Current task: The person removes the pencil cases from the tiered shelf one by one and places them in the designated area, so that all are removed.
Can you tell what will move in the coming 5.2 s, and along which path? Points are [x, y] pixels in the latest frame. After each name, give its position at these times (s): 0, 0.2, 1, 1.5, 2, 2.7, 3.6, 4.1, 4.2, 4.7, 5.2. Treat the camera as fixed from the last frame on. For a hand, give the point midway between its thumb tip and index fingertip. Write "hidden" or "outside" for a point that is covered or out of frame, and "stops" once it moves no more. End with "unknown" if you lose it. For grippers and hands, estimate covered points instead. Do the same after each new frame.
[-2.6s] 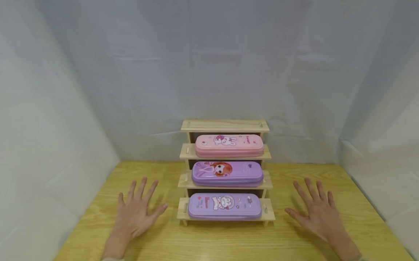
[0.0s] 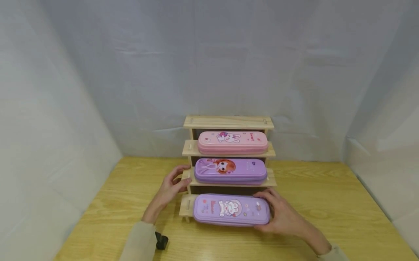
light purple pencil case with white bunny: [232, 209] [234, 210] [251, 210] [265, 208] [279, 207] [294, 209] [312, 212] [317, 205] [316, 202] [313, 189] [312, 183]
right hand: [247, 209] [248, 210] [263, 210] [277, 209] [290, 210] [305, 212] [325, 217] [329, 214] [326, 211] [322, 199] [320, 192]

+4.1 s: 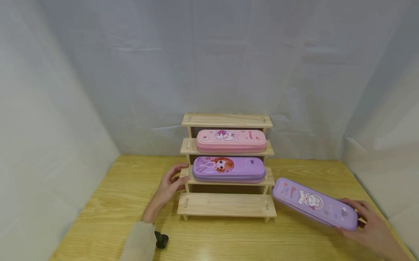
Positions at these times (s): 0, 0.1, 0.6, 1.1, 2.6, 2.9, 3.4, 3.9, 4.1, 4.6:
light purple pencil case with white bunny: [314, 203] [313, 201] [311, 187] [310, 182] [289, 182] stops
right hand: [326, 212] [324, 209] [320, 197] [318, 191] [291, 198] [291, 197] [292, 183] [274, 175] [266, 172] [253, 169]

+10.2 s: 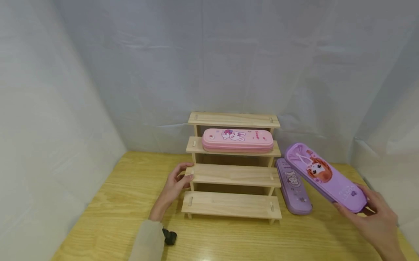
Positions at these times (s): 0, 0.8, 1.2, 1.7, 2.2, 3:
purple pencil case with red-haired girl: [325, 177] [331, 177] [329, 181] [326, 185] stops
right hand: [335, 193] [335, 196] [334, 197] [330, 199] [325, 190] [293, 165]

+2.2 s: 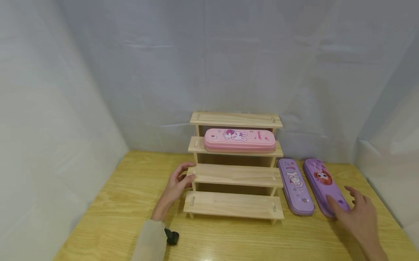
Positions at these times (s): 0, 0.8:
right hand: [328, 191] [296, 165]

